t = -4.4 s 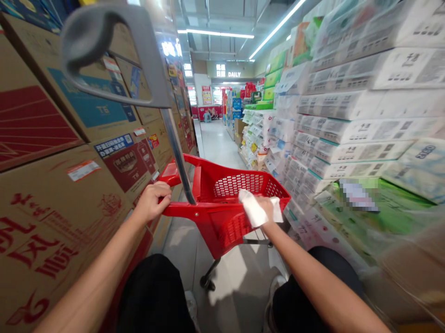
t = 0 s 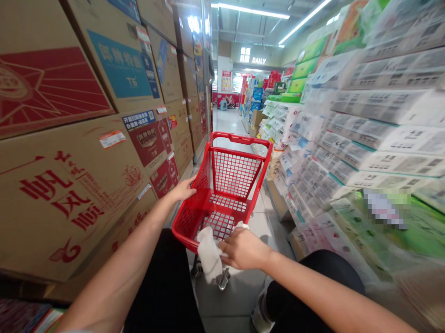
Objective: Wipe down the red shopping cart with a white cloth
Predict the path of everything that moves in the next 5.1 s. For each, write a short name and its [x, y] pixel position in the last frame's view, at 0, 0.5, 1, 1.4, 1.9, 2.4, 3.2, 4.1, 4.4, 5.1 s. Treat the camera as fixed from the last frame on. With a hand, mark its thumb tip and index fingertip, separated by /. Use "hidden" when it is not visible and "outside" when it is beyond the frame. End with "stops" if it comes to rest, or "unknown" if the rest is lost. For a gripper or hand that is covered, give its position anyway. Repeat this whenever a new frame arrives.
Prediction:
red shopping cart: [224, 196] [242, 200] [246, 191] [244, 196] [244, 193] [247, 192] [248, 190] [251, 194] [253, 193] [249, 190]
white cloth: [211, 253] [252, 231] [227, 214] [264, 199] [233, 206] [223, 207] [280, 193] [277, 199] [222, 211] [250, 206]
left hand: [197, 191]/[203, 177] [217, 189]/[220, 179] [223, 214]/[217, 201] [213, 204]/[212, 207] [204, 199]/[204, 188] [206, 196]/[208, 184] [211, 195]/[213, 189] [210, 199]/[216, 200] [204, 199]/[211, 201] [221, 208]/[221, 213]
right hand: [221, 261]/[224, 250] [256, 226]/[262, 220] [232, 212]/[239, 207] [265, 195]/[270, 197] [238, 203]/[243, 204] [222, 205]/[224, 206] [278, 191]/[279, 194] [272, 197]/[274, 200] [213, 214]/[216, 212] [242, 200]/[249, 203]

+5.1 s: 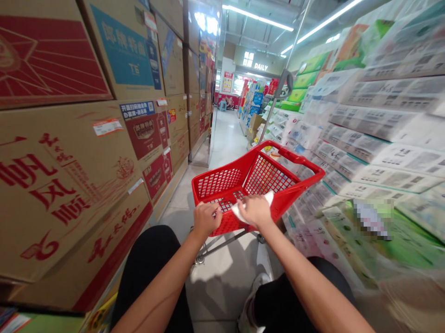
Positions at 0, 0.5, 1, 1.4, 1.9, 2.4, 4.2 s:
red shopping cart: [248, 192] [245, 195] [248, 192] [244, 196] [240, 191] [236, 189] [230, 196]
white cloth: [248, 208] [260, 205] [234, 215] [253, 225] [260, 214] [239, 211] [281, 233]
left hand: [218, 209]/[218, 214] [212, 211]/[213, 207] [217, 211]/[216, 206] [201, 195]/[199, 187] [215, 203]/[216, 189] [216, 208]/[214, 194] [199, 174]/[193, 174]
right hand: [239, 202]/[246, 205] [257, 200]/[261, 202] [221, 216]/[223, 220] [249, 223]/[253, 230] [246, 221]/[246, 228] [255, 203]/[252, 213] [270, 242]/[278, 239]

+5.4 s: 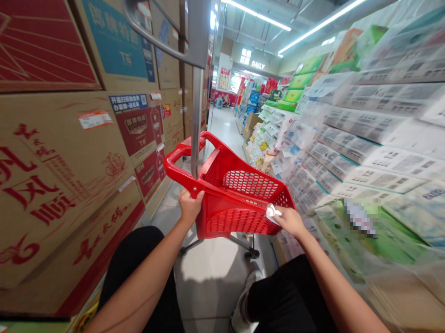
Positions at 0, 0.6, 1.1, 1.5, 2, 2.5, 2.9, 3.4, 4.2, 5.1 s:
red shopping cart: [229, 194] [235, 193] [232, 194] [240, 193] [229, 195] [229, 192] [229, 192] [231, 191] [231, 188] hidden
white cloth: [273, 214] [237, 197] [277, 211] [230, 191] [275, 207] [224, 194] [280, 205] [232, 193] [218, 188] [222, 212]
left hand: [201, 191]/[197, 197] [206, 193]/[208, 196] [201, 195]/[204, 196] [211, 197]/[212, 194] [197, 194]/[198, 185] [198, 189]/[196, 178] [202, 190]/[203, 184] [207, 191]/[207, 187] [209, 192]/[209, 187] unknown
right hand: [272, 213]/[274, 216] [232, 195]/[234, 196] [276, 212]/[277, 210] [223, 190]/[227, 191] [277, 205]/[277, 209] [224, 198]/[225, 186] [278, 209]/[280, 207] [228, 197]/[233, 184] [218, 186]/[218, 187] [216, 227]/[225, 205]

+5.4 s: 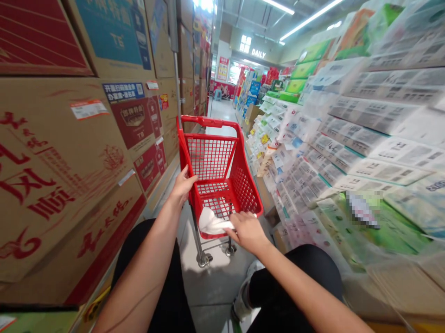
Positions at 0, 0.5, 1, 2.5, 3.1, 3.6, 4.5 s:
red shopping cart: hidden [216, 182] [217, 187] [237, 189] [238, 186] [239, 184] [238, 181]
white cloth: [213, 223] [204, 218] [231, 228] [265, 187] [280, 161] [237, 202] [254, 192]
right hand: [226, 229]/[234, 225] [201, 228]/[209, 226] [241, 230]/[246, 228] [292, 174]/[283, 172] [297, 153]/[296, 152] [236, 194]/[238, 194] [231, 188]/[236, 189]

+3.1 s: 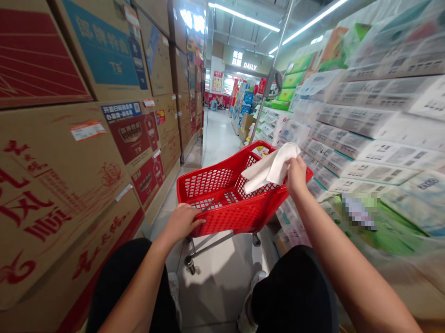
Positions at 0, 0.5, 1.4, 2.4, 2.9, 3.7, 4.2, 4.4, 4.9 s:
red shopping cart: [233, 194] [235, 192] [233, 190] [231, 189] [231, 189] [229, 192] [227, 183] [232, 181] [231, 180]
white cloth: [273, 167] [233, 211] [249, 200] [285, 184] [288, 193] [284, 207] [237, 209] [239, 210] [267, 177]
left hand: [205, 220]/[199, 220] [206, 220]/[202, 219] [215, 202]/[213, 201] [218, 200]/[210, 196] [221, 187]/[218, 189] [214, 183]/[211, 192] [221, 187]/[224, 182] [226, 197]/[229, 186] [239, 196]/[234, 177]
right hand: [288, 159]/[286, 159] [231, 203]/[233, 203] [227, 196]/[232, 198] [267, 185]/[271, 172] [251, 190]/[259, 176] [279, 195]/[272, 186] [241, 203]/[241, 185] [245, 197]/[238, 184] [275, 161]/[271, 160]

